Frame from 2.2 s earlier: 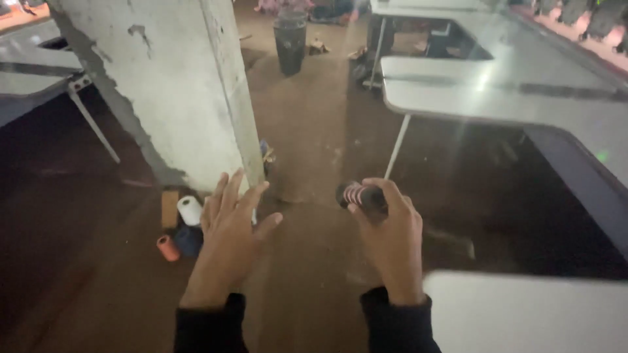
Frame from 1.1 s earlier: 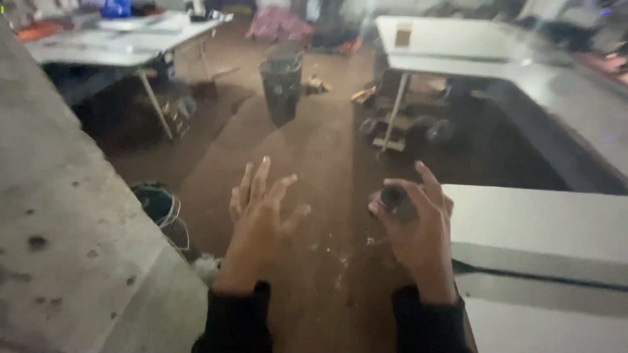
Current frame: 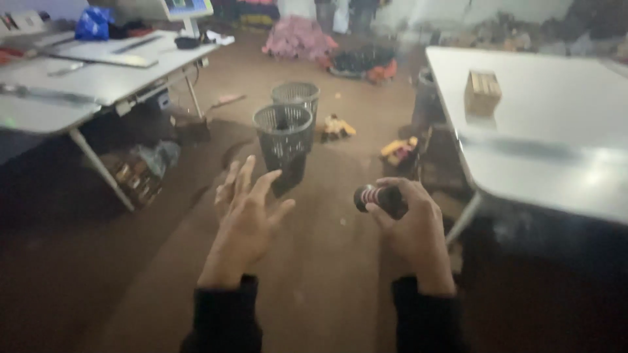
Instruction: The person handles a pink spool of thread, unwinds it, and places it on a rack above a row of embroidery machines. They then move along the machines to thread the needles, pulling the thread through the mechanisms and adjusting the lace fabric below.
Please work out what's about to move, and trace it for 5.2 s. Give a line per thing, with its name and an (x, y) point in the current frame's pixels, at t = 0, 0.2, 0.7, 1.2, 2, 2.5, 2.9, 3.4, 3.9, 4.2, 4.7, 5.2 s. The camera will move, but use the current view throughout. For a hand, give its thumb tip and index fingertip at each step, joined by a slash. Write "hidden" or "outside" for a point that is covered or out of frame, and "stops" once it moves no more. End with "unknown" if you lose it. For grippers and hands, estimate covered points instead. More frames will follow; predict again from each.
black spool with pink thread: (378, 199) (362, 165) (322, 145) hidden hidden hidden hidden hidden hidden hidden hidden hidden
left hand: (292, 201)/(278, 173) (293, 167)/(279, 146) (281, 127)/(274, 118) (291, 114)/(285, 107) (329, 109)/(324, 100) (379, 124)/(381, 115) (406, 138)/(417, 133) (456, 213)/(487, 207) outside unknown
right hand: (367, 208)/(377, 180) (355, 176)/(358, 155) (323, 151)/(323, 141) (323, 126)/(329, 115) (363, 116)/(368, 105) (416, 135)/(431, 125) (431, 165)/(456, 161) (453, 272)/(497, 286) outside unknown

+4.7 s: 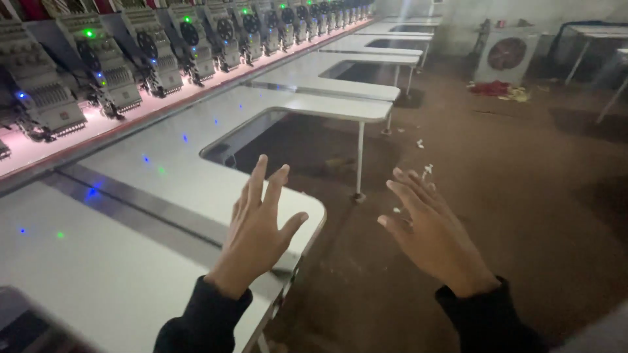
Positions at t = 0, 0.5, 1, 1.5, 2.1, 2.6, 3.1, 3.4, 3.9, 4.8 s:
left hand: (305, 217)/(287, 172) (342, 98)/(324, 82) (305, 67)/(296, 64) (271, 63)/(263, 62) (254, 59)/(246, 58) (306, 59)/(301, 58) (351, 59)/(347, 60) (359, 65)/(356, 65) (342, 74)/(335, 75) (237, 78)/(224, 77)
right hand: (382, 221)/(389, 184) (378, 102)/(377, 83) (328, 65)/(324, 62) (286, 59)/(281, 58) (262, 55)/(257, 51) (300, 53)/(294, 52) (336, 47)/(332, 45) (342, 53)/(337, 52) (322, 62)/(315, 61) (244, 80)/(236, 79)

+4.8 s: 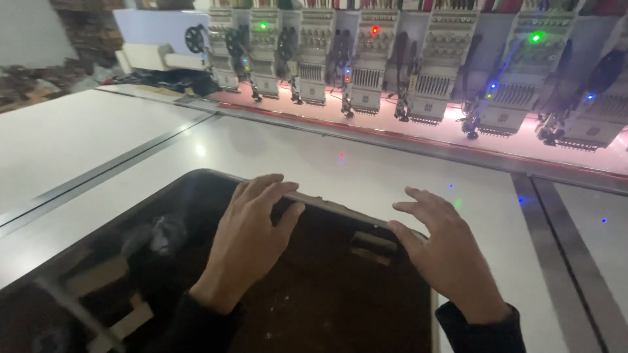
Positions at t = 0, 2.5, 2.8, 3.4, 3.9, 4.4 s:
left hand: (301, 208)/(296, 186) (331, 106)/(329, 111) (356, 114)/(360, 116) (358, 111)/(358, 116) (352, 126)/(353, 131) (352, 120)/(353, 121)
right hand: (393, 227)/(394, 210) (354, 108)/(352, 108) (361, 105)/(361, 105) (358, 115)/(357, 114) (355, 125)/(354, 119) (355, 119)/(356, 118)

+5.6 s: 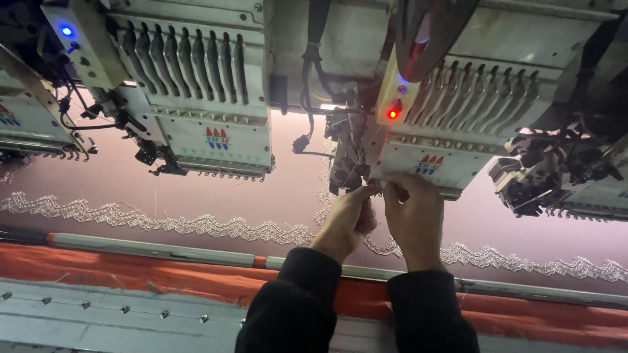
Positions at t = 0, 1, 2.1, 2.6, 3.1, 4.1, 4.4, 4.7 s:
thin pale embroidery thread: (376, 183) (380, 184) (371, 207) (371, 200) (369, 198) stops
left hand: (376, 187)/(369, 199) (377, 186)/(368, 198) (364, 205)/(364, 207) (362, 192)/(363, 193) stops
right hand: (386, 184)/(384, 181) (393, 182)/(390, 179) (374, 212)/(368, 203) (380, 206)/(379, 201) stops

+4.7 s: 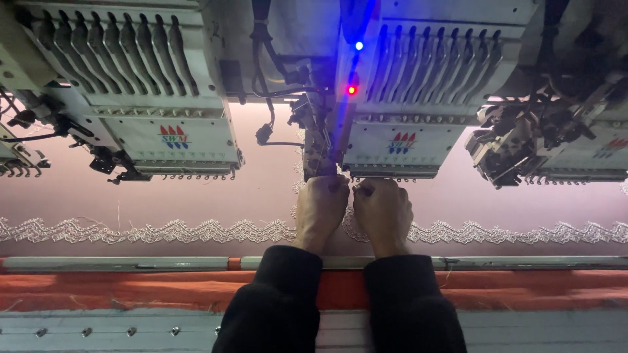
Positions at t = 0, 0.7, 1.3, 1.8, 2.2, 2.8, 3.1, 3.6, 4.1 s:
thin pale embroidery thread: (350, 183) (350, 183) (351, 184) (350, 184) (350, 184) (349, 187) (324, 186) (338, 196) (344, 199)
left hand: (346, 185)/(349, 179) (344, 186)/(349, 178) (345, 186)/(349, 178) (343, 186)/(349, 178) (345, 186)/(350, 175) (345, 183)/(346, 183) (315, 178)/(316, 182) (337, 202)/(334, 199) (344, 204)/(345, 204)

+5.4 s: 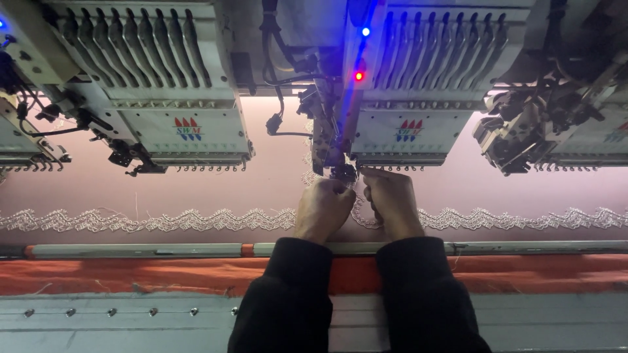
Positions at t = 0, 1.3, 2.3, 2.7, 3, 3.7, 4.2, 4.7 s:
thin pale embroidery thread: (355, 186) (357, 184) (359, 170) (371, 165) outside hidden hidden hidden
left hand: (356, 190)/(352, 194) (354, 187)/(357, 185) (368, 184)/(379, 189) (364, 159)/(372, 167) (359, 253)/(352, 258) unknown
right hand: (367, 174)/(361, 174) (368, 175)/(364, 167) (378, 166)/(377, 158) (379, 178)/(368, 157) (391, 281)/(394, 216) unknown

